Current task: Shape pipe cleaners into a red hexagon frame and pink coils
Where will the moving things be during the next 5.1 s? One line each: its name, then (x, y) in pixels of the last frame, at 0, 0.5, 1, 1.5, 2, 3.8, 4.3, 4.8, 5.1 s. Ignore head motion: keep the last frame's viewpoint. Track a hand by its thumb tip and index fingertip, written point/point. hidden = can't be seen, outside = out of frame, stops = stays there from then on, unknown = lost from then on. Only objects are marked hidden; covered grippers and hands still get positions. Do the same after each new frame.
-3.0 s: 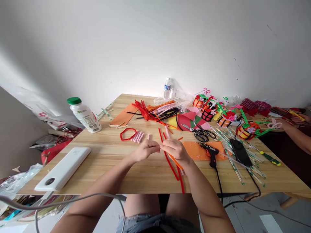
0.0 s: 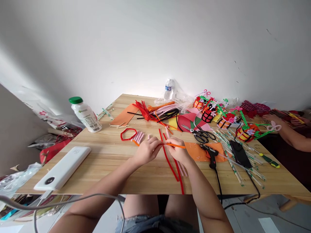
left hand: (162, 145)/(164, 143) (160, 143)/(159, 144) (159, 145)/(161, 144) (160, 147)/(161, 147) (161, 145)/(160, 150) (157, 144)/(163, 141) (162, 145)/(162, 147) (158, 140)/(158, 143) (158, 145)/(155, 152)
right hand: (166, 143)/(164, 144) (169, 140)/(168, 141) (165, 145)/(165, 145) (163, 145)/(163, 147) (165, 148)/(160, 150) unknown

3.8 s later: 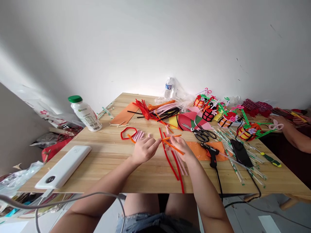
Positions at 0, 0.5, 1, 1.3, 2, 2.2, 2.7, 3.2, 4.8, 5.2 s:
orange pipe cleaners twisted together: (160, 141) (161, 144) (163, 138) (161, 143) (161, 138) (157, 141) (153, 141) (152, 143) stops
left hand: (157, 143)/(162, 140) (161, 144)/(162, 146) (158, 139)/(158, 142) (158, 144)/(155, 151) (160, 140)/(158, 133) (160, 143)/(163, 140) (158, 140)/(162, 137) (161, 144)/(162, 144) (157, 142)/(163, 139) (159, 144)/(160, 144)

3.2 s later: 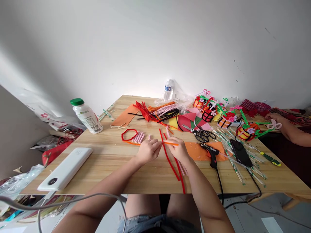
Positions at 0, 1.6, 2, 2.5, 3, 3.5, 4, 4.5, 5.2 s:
left hand: (161, 144)/(163, 144) (158, 143)/(163, 140) (160, 144)/(161, 145) (160, 145)/(163, 145) (158, 143)/(163, 139) (161, 144)/(161, 147) (158, 143)/(165, 139) (161, 144)/(163, 145) (161, 147)/(160, 151)
right hand: (166, 143)/(162, 143) (166, 139)/(168, 144) (164, 143)/(162, 145) (165, 146)/(165, 150) (168, 137)/(166, 147) (166, 143)/(161, 145) (166, 139)/(167, 141) (165, 141)/(163, 143) (165, 147)/(161, 149)

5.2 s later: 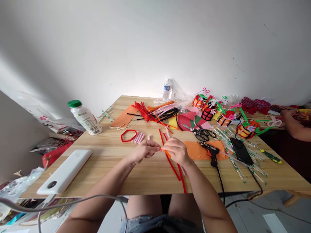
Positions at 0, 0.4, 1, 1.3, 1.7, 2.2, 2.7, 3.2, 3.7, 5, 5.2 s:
orange pipe cleaners twisted together: (153, 150) (147, 143) (148, 144) (149, 145) (144, 144) (149, 146) (152, 148) (145, 144) (151, 146) stops
left hand: (161, 147)/(160, 151) (158, 143)/(162, 140) (160, 146)/(162, 145) (159, 144)/(162, 143) (158, 146)/(164, 142) (161, 145)/(162, 147) (163, 147)/(163, 151) (159, 145)/(163, 141) (162, 145)/(162, 149) stops
right hand: (165, 147)/(161, 149) (171, 136)/(170, 134) (163, 145)/(164, 145) (165, 142)/(166, 142) (166, 138)/(164, 149) (165, 145)/(163, 145) (164, 148)/(162, 148) (168, 141)/(164, 141) (166, 145)/(163, 145) stops

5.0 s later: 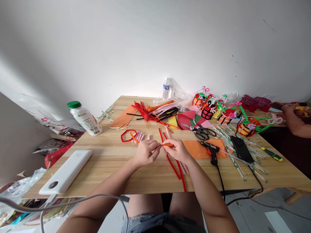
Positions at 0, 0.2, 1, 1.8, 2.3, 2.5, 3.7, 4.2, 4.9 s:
orange pipe cleaners twisted together: (149, 145) (150, 145) (137, 145) (144, 147) (140, 145) (140, 145) (145, 146) (138, 145) (138, 144)
left hand: (159, 147)/(161, 149) (159, 146)/(161, 147) (159, 147)/(165, 144) (160, 147)/(163, 146) (159, 147)/(164, 143) (161, 149)/(164, 146) (160, 147)/(162, 147) (158, 145)/(163, 143) (157, 144)/(162, 141)
right hand: (164, 147)/(162, 146) (165, 146)/(162, 145) (167, 144)/(165, 148) (165, 146)/(164, 147) (168, 138)/(168, 148) (164, 146)/(165, 150) (166, 145)/(163, 146) (166, 140)/(164, 145) (166, 141)/(164, 143)

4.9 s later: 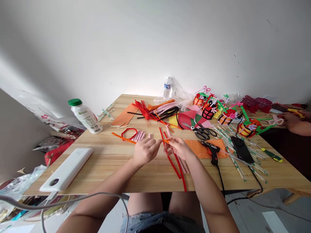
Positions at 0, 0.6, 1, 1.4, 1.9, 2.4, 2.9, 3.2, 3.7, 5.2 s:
orange pipe cleaners twisted together: (139, 143) (142, 143) (141, 141) (136, 142) (146, 144) (147, 147) (137, 150) (137, 149) (147, 159) (149, 174)
left hand: (158, 143)/(163, 140) (160, 145)/(163, 144) (158, 143)/(162, 140) (160, 145)/(164, 142) (161, 145)/(162, 146) (162, 145)/(162, 149) (161, 145)/(163, 144) (160, 147)/(163, 144) (161, 151)/(159, 157) (166, 157)/(167, 160)
right hand: (167, 140)/(165, 142) (168, 143)/(164, 144) (166, 140)/(168, 140) (166, 141)/(165, 145) (167, 144)/(165, 144) (170, 143)/(167, 144) (166, 142)/(166, 144) (165, 143)/(165, 145) (164, 149)/(162, 151) (172, 150)/(172, 151)

